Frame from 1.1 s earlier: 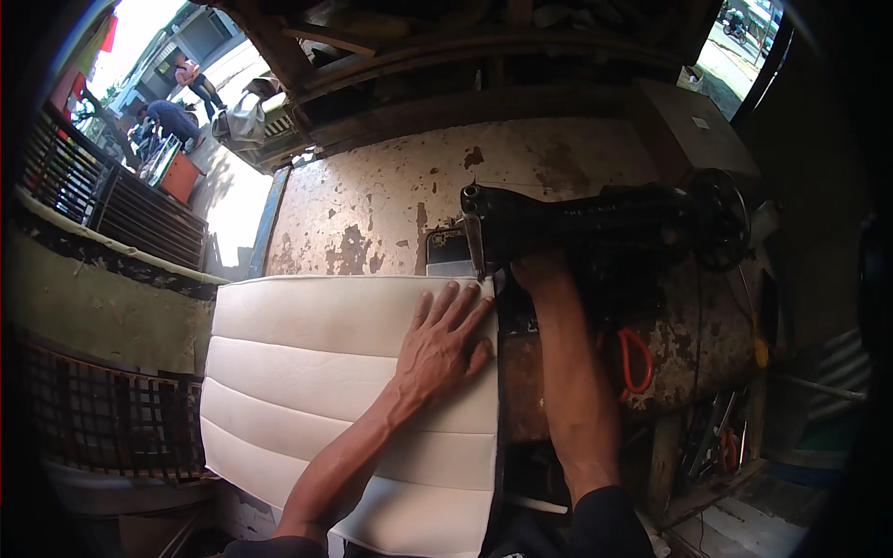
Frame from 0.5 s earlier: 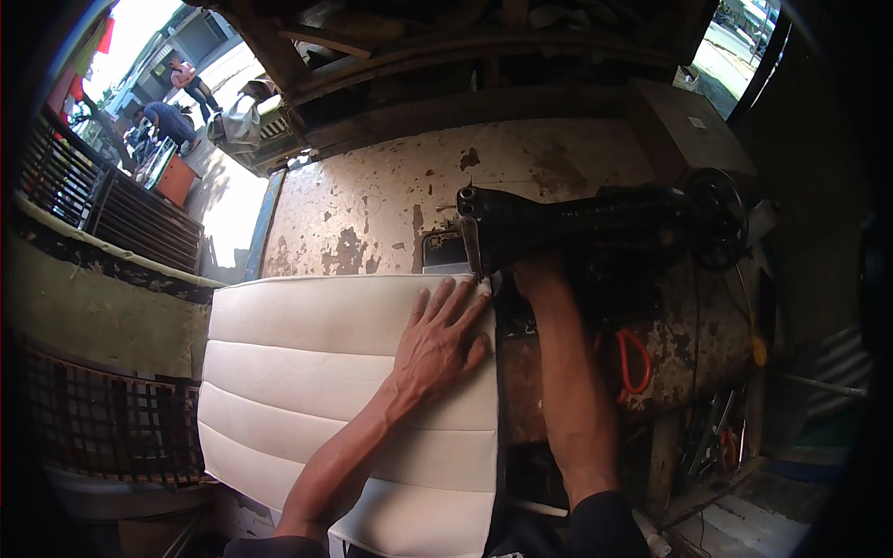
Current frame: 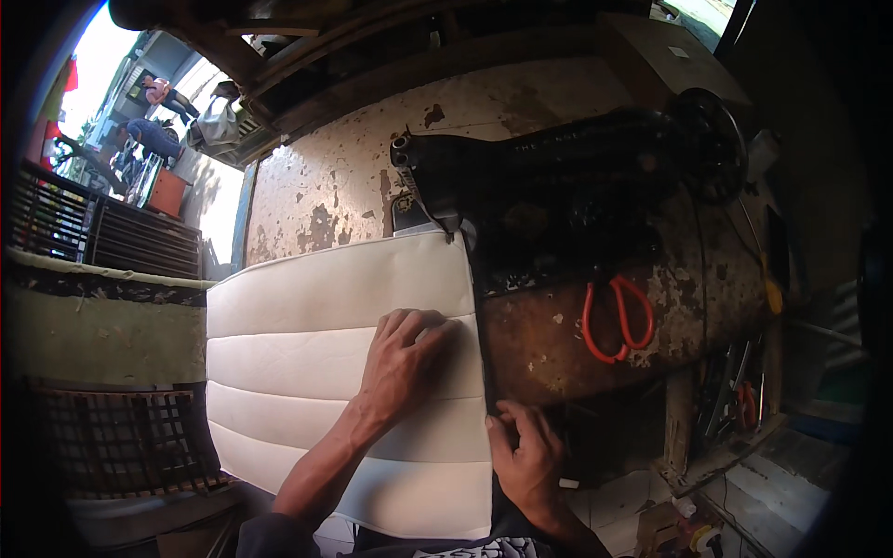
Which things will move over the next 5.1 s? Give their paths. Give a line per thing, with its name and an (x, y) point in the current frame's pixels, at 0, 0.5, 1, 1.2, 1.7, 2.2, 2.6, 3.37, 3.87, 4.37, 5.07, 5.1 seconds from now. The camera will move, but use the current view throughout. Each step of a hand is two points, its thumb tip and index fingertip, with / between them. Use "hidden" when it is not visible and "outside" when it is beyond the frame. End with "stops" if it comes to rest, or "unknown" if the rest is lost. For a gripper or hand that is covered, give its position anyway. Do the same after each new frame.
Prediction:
white quilted upholstery panel: (349, 377) (347, 380) (351, 379) (354, 378) (353, 379) (351, 378) (351, 378) (346, 376) (346, 374) (349, 371) (345, 362) (343, 359)
left hand: (441, 350)/(456, 323) (449, 340)/(460, 317) (458, 352)/(463, 315) (458, 351)/(467, 309) (456, 347)/(470, 312) (451, 340)/(466, 312) (452, 342)/(468, 314) (440, 304)/(455, 278) (452, 302)/(462, 279) (461, 307)/(468, 281) (467, 321)/(473, 275) (466, 320)/(472, 274)
right hand: (497, 417)/(505, 404) (493, 425)/(468, 404) (482, 428)/(476, 407) (486, 426)/(476, 407) (488, 424)/(473, 407) (478, 389)/(469, 365) (475, 386)/(470, 364) (467, 341)/(459, 318) (475, 337)/(468, 316) (480, 342)/(471, 321) (486, 348)/(478, 329) (485, 347)/(478, 328)

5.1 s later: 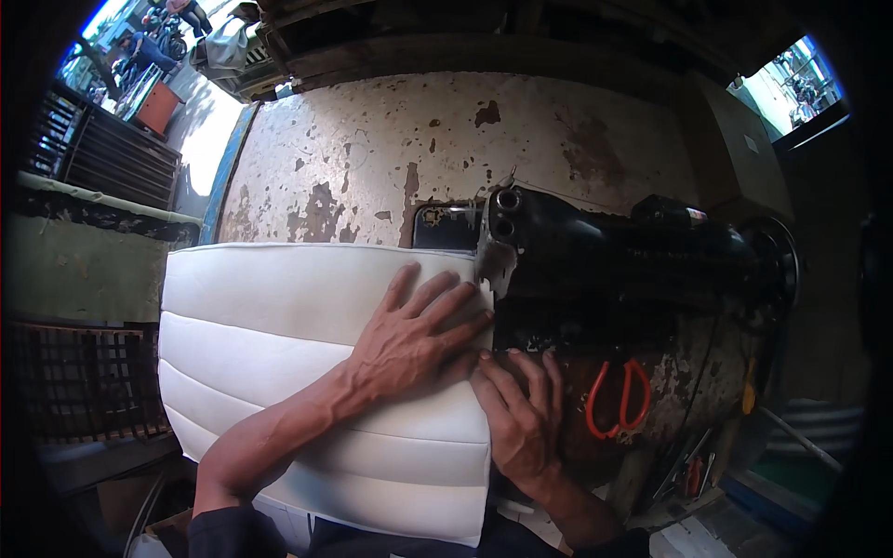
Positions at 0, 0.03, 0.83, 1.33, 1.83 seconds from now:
white quilted upholstery panel: (326, 382) (325, 379) (327, 354) (340, 372) (342, 370)
left hand: (469, 361)/(489, 316) (468, 359)/(489, 314) (470, 336)/(486, 301) (439, 350)/(459, 327) (437, 353)/(470, 327)
right hand: (485, 397)/(481, 375) (485, 396)/(482, 373) (486, 369)/(482, 346) (478, 400)/(474, 367) (476, 401)/(471, 376)

